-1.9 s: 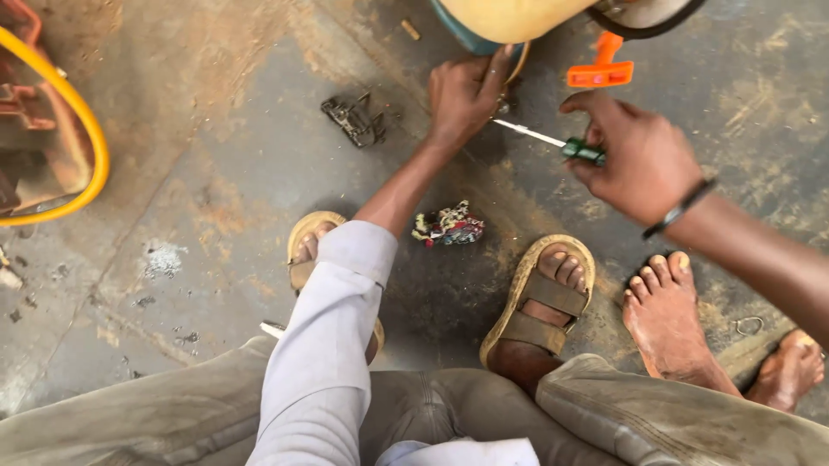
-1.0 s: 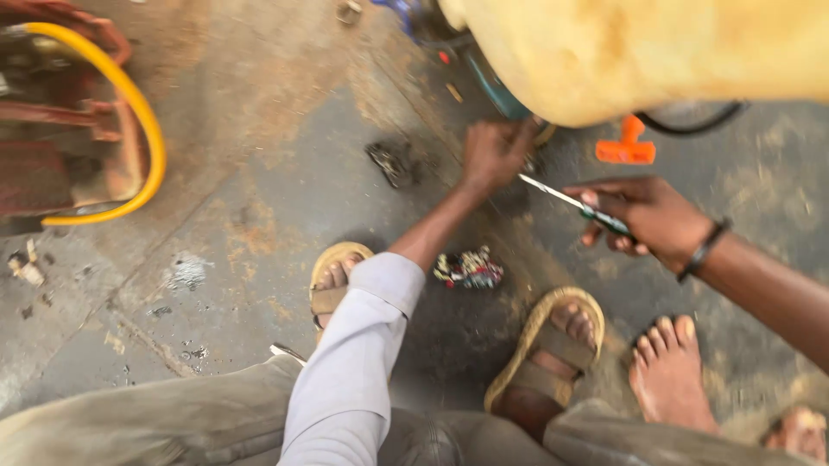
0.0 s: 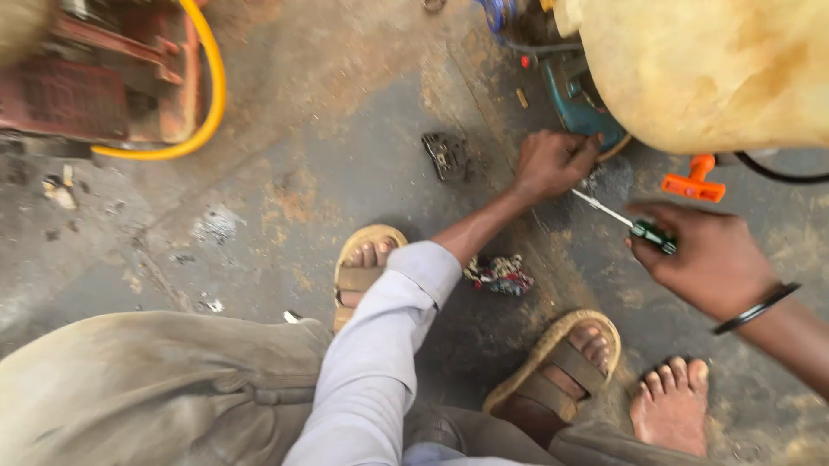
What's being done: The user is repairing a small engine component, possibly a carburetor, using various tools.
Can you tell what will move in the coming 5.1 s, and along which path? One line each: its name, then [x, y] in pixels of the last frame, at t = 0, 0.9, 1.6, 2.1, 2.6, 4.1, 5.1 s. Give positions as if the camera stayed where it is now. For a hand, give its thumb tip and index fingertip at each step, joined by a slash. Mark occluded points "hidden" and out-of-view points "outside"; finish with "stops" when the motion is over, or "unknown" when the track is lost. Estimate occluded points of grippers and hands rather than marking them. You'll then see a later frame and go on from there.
green-handled screwdriver: [628, 224] [608, 218] [618, 228] [620, 223] [618, 222] [611, 219] [609, 213]
small metal carburetor: hidden [582, 179] [571, 180] stops
left hand: [599, 140]/[583, 163] [587, 137]/[575, 170] [585, 137]/[569, 158] [582, 125]/[569, 158] [582, 129]/[567, 160] [579, 131]/[565, 155] [578, 136]/[562, 163]
right hand: [628, 246]/[626, 222] [632, 242]/[603, 210] [619, 238]/[619, 217] [614, 233]/[615, 214] [614, 233]/[614, 213] [607, 230]/[610, 210] [626, 237]/[601, 207]

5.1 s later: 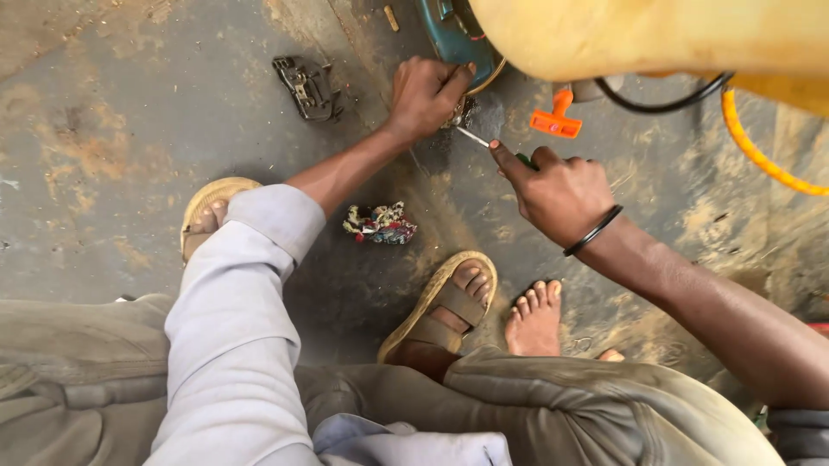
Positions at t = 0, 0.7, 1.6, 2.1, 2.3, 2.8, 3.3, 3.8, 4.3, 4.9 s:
green-handled screwdriver: [503, 151] [496, 167] [505, 106] [499, 110] [491, 113] [490, 116] [497, 127] [507, 129] [510, 169] [514, 149]
small metal carburetor: [457, 113] [455, 120] [452, 107] [447, 106] [445, 106] [448, 108] [453, 108] [453, 108] [440, 104] [448, 97]
left hand: [470, 66]/[453, 96] [467, 72]/[455, 95] [480, 65]/[454, 105] [475, 60]/[454, 102] [474, 63]/[454, 103] [475, 62]/[455, 105] [471, 60]/[454, 96] [470, 63]/[448, 101] [453, 49]/[427, 91] [417, 51]/[409, 31]
right hand: [517, 177]/[495, 146] [501, 168]/[492, 147] [516, 125]/[511, 106] [513, 131]/[509, 110] [508, 132]/[503, 112] [514, 135]/[503, 116] [537, 143]/[503, 115] [512, 132]/[503, 119] [511, 173]/[505, 150] [466, 155]/[467, 128]

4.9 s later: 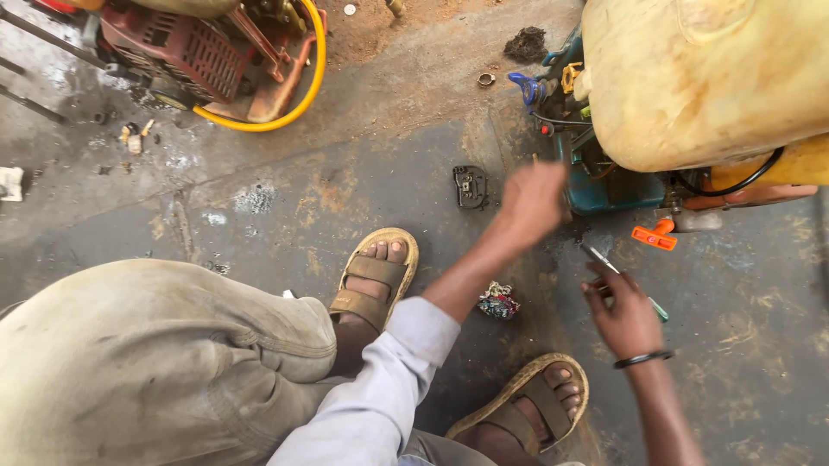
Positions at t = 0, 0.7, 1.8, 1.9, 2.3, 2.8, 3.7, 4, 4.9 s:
green-handled screwdriver: [627, 282] [661, 282] stops
small metal carburetor: [579, 236] [589, 230] [645, 242] [650, 235] [635, 214] [617, 213] [566, 201] [595, 202] [579, 194]
black rubber fuel hose: [734, 188] [734, 188] [734, 188] [734, 188] [734, 188] [734, 188] [734, 188] [803, 204] [626, 217]
left hand: [560, 198]/[557, 184] [599, 247]/[592, 216] [655, 277]/[667, 224] [661, 269]/[656, 213] [657, 226]/[606, 218] [639, 219]/[587, 231] [562, 164]/[573, 176] [595, 166]/[602, 166] [578, 176]/[602, 155]
right hand: [586, 287]/[591, 265] [529, 333]/[529, 319] [619, 266]/[648, 255] [624, 261]/[663, 253] [637, 226]/[666, 210] [617, 239]/[645, 203] [727, 236]/[756, 209] [769, 227]/[743, 225] [664, 234]/[628, 230]

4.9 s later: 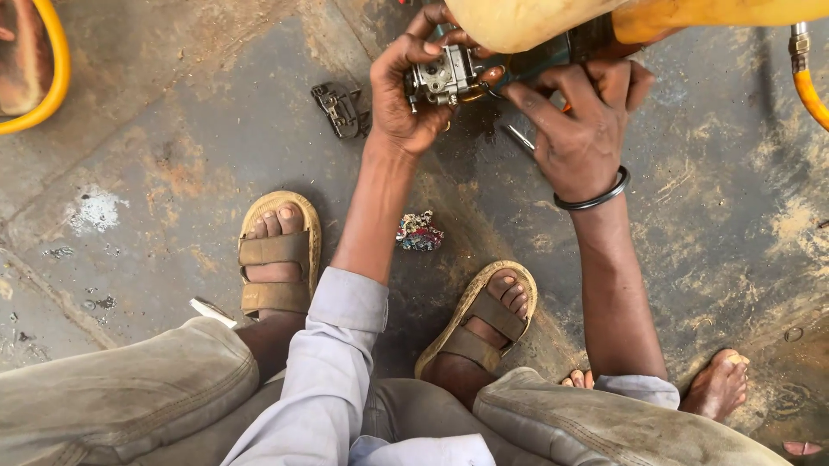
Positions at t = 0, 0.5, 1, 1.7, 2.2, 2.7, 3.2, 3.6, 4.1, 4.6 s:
small metal carburetor: [443, 75] [446, 81] [456, 84] [458, 89] [476, 79] [461, 78] [461, 78] [444, 66] [446, 69] [448, 73]
black rubber fuel hose: [499, 91] [502, 101] [504, 108] [506, 114] [643, 50] [636, 55] [644, 57] [597, 60] hidden hidden
left hand: [433, 51]/[455, 11] [433, 57]/[471, 17] [437, 55]/[463, 45] [447, 67]/[473, 55] [473, 63]/[481, 36] [458, 59]/[469, 46] [457, 65]/[466, 51] [435, 46]/[453, 38] [427, 46]/[451, 29] [430, 48]/[457, 34]
right hand: [551, 91]/[511, 100] [546, 97]/[514, 103] [531, 104]/[519, 102] [507, 117]/[516, 105] [715, 85]/[696, 68] [690, 55]/[698, 35] [729, 82]/[714, 87] [635, 86]/[642, 64] [499, 81]/[498, 70] [499, 82]/[498, 77]

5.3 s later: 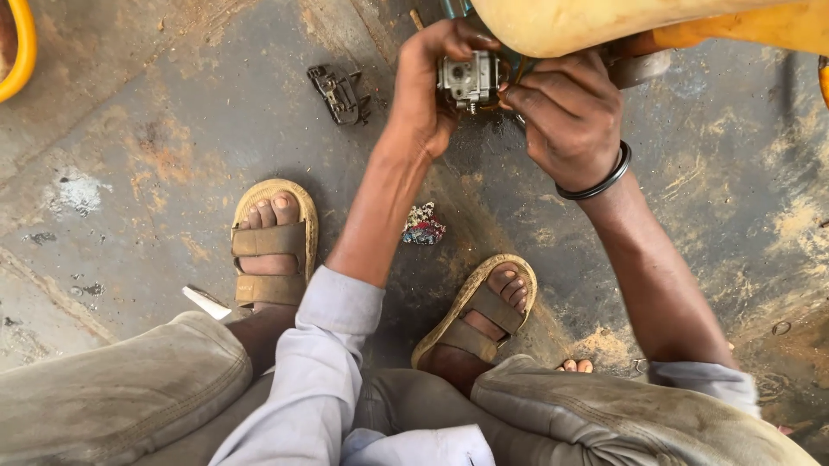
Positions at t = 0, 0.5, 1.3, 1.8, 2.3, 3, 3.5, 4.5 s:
small metal carburetor: [469, 79] [473, 86] [498, 107] [516, 113] [521, 121] [522, 132] [530, 126] [546, 130]
left hand: [449, 46]/[466, 44] [462, 53]/[483, 45] [503, 120]/[526, 57] [509, 115]/[532, 61] [515, 145]/[543, 73] [517, 150]/[541, 91] [531, 143]/[550, 80] [549, 150]/[567, 72]
right hand: [516, 85]/[512, 88] [507, 101]/[521, 90] [476, 245]/[481, 239] [488, 242]/[493, 237] [487, 241]/[490, 237] [485, 247]/[490, 241] stops

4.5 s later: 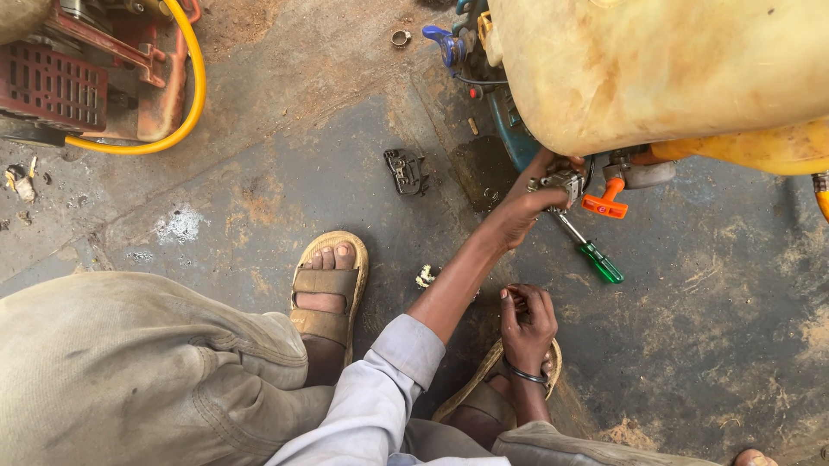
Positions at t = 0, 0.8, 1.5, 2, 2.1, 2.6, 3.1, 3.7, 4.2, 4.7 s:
small metal carburetor: [561, 188] [555, 184] [556, 189] [553, 182] [554, 184] [553, 184] [545, 164] [515, 159] [532, 157] [561, 149]
left hand: [563, 201]/[577, 149] [561, 193]/[570, 149] [566, 201]/[574, 157] [558, 194]/[559, 162] [563, 199]/[565, 154] [565, 198]/[562, 169] [560, 183]/[545, 130] [503, 147]/[528, 130] [528, 127]/[534, 128] [554, 117]/[551, 116]
right hand: [506, 293]/[512, 288] [505, 293]/[510, 288] [505, 293]/[510, 288] [503, 293]/[510, 288] [502, 292]/[509, 287] [503, 294]/[509, 289] [500, 282]/[508, 278] [510, 279]/[517, 274] [539, 188]/[566, 152] [559, 167]/[586, 141]

